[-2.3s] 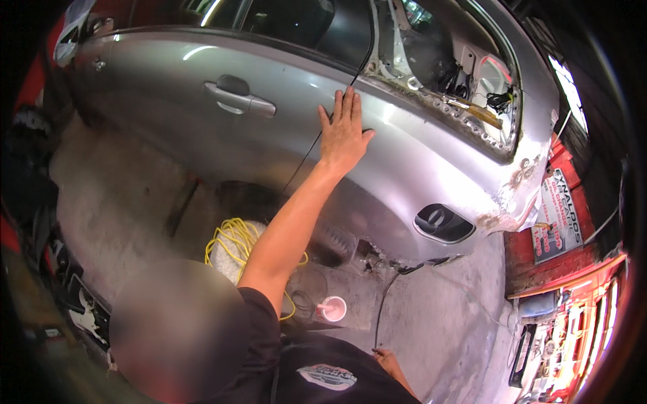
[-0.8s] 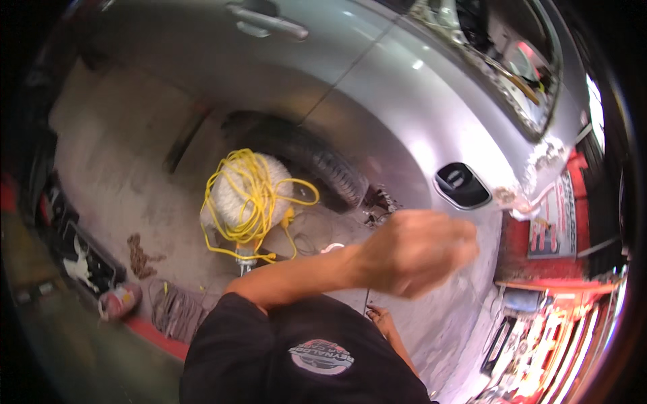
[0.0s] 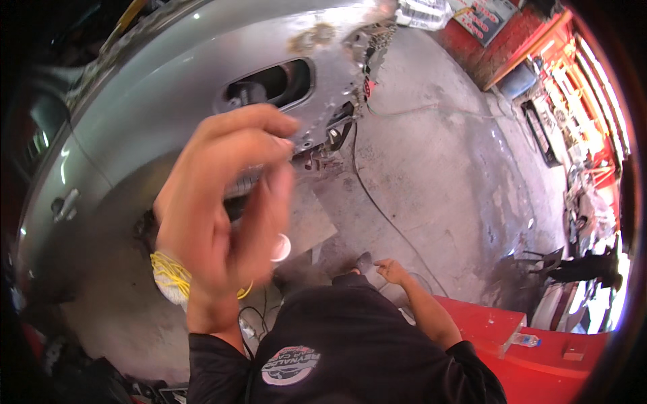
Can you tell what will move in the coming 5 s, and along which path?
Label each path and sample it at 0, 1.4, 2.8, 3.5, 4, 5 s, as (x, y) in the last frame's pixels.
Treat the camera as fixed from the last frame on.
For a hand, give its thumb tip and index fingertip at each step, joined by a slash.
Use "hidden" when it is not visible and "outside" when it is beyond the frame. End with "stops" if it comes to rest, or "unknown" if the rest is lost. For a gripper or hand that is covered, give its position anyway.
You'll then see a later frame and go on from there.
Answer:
silver car rear quarter panel: (238, 42) (185, 62) (302, 24) (307, 18) (298, 20) (259, 29)
left hand: (283, 172)/(283, 142) (333, 105)/(324, 112) (321, 107)/(313, 108) (318, 97)/(308, 96) (318, 105)/(309, 103) (311, 127)/(301, 121)
right hand: (377, 269)/(374, 263) (412, 103)/(406, 98) (375, 12)/outside (376, 14)/(370, 11) stops

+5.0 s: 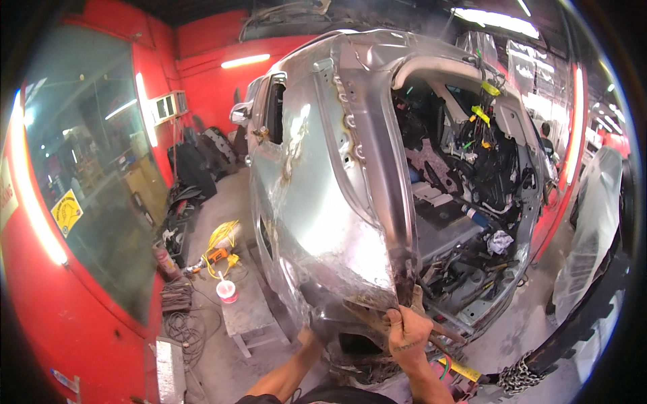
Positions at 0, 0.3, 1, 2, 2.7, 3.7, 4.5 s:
silver car rear quarter panel: (288, 207) (290, 198) (295, 201) (292, 198) (273, 187) (279, 188) (298, 188)
left hand: (304, 318)/(316, 312) (308, 322)/(316, 321) (315, 327)/(327, 332) (318, 326)/(327, 327) (317, 338)/(319, 341) (294, 109)/(291, 103) (298, 103)/(311, 108)
right hand: (392, 310)/(393, 316) (401, 309)/(405, 309) (380, 251)/(397, 244) (382, 225)/(392, 223) (388, 227)/(396, 225) (379, 226)/(392, 232) (414, 234)/(430, 248)

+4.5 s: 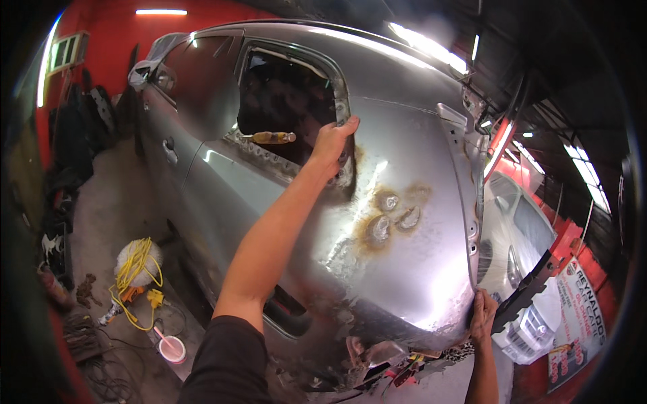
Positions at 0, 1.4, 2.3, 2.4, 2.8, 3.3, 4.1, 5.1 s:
left hand: (356, 118)/(357, 126) (353, 114)/(363, 122) (348, 114)/(352, 120) (349, 114)/(352, 120) (349, 115)/(351, 118) (347, 113)/(350, 118) (358, 104)/(360, 113) (357, 104)/(359, 108)
right hand: (480, 293)/(475, 296) (378, 182)/(378, 145) (460, 158)/(466, 160) (460, 155)/(467, 160) (460, 154)/(469, 161) (463, 156)/(473, 161) (470, 155)/(475, 157) (460, 157)/(476, 160)

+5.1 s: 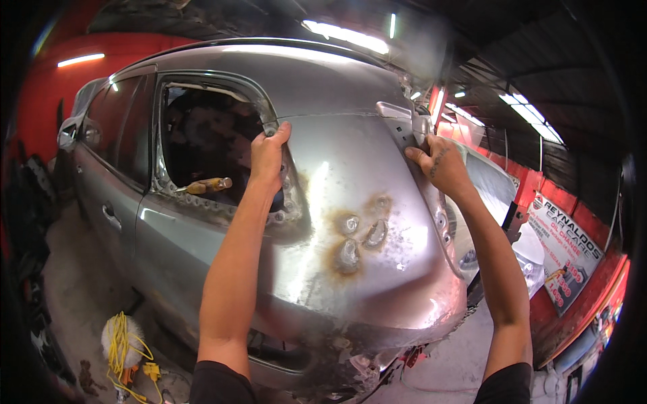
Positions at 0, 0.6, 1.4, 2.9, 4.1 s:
silver car rear quarter panel: (295, 271) (295, 275) (319, 271) (348, 261) (301, 279)
left hand: (288, 124)/(291, 127) (287, 122)/(290, 127) (291, 123)/(295, 127) (301, 118)/(290, 122) outside
right hand: (409, 151)/(425, 149) (411, 151)/(421, 148) (414, 150)/(426, 149) (433, 140)/(443, 144) unknown

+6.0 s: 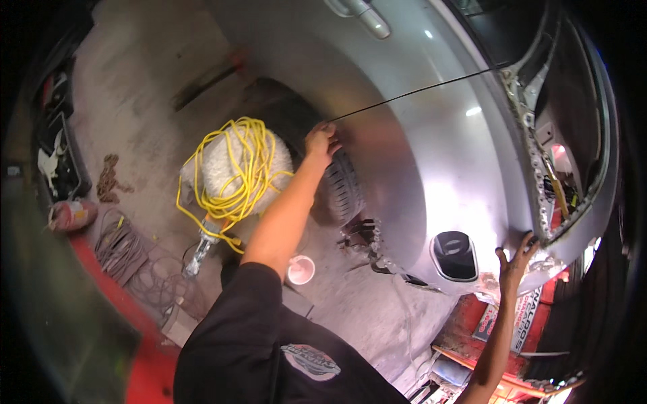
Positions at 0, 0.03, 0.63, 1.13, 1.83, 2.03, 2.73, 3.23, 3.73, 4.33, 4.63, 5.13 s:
left hand: (334, 126)/(330, 121) (333, 126)/(329, 122) (386, 187)/(390, 185) unknown
right hand: (502, 251)/(532, 234) (501, 251)/(532, 234) (495, 247)/(529, 228) (494, 243)/(529, 226) (494, 242)/(529, 223) (493, 243)/(528, 226) (326, 327)/(334, 311) (320, 359)/(322, 356) (305, 364)/(306, 362) (344, 359)/(344, 357) (334, 368)/(332, 367) (393, 349)/(392, 348)

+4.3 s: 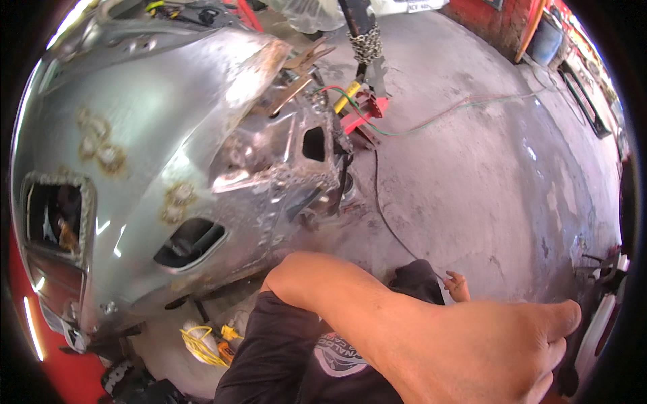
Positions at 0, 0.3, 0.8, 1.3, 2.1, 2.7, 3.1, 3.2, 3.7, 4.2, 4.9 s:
left hand: (507, 397)/(503, 381) (563, 238)/(565, 223) (433, 153)/(427, 150) (414, 113)/(412, 116) (395, 51)/(394, 57) (334, 47)/(334, 51) (309, 41)/(312, 44) (307, 42)/(310, 45) (274, 47)/(276, 48) (235, 58)/(237, 59) (213, 68)/(215, 68)
right hand: (445, 281)/(448, 274) (466, 283)/(468, 281) (490, 168)/(490, 166) (486, 139)/(486, 143) (432, 36)/(430, 36) (372, 31)/(371, 32) (325, 23)/(324, 26) (314, 23)/(313, 26) (284, 28)/(283, 30) (252, 34)/(252, 37) (205, 60)/(205, 63)

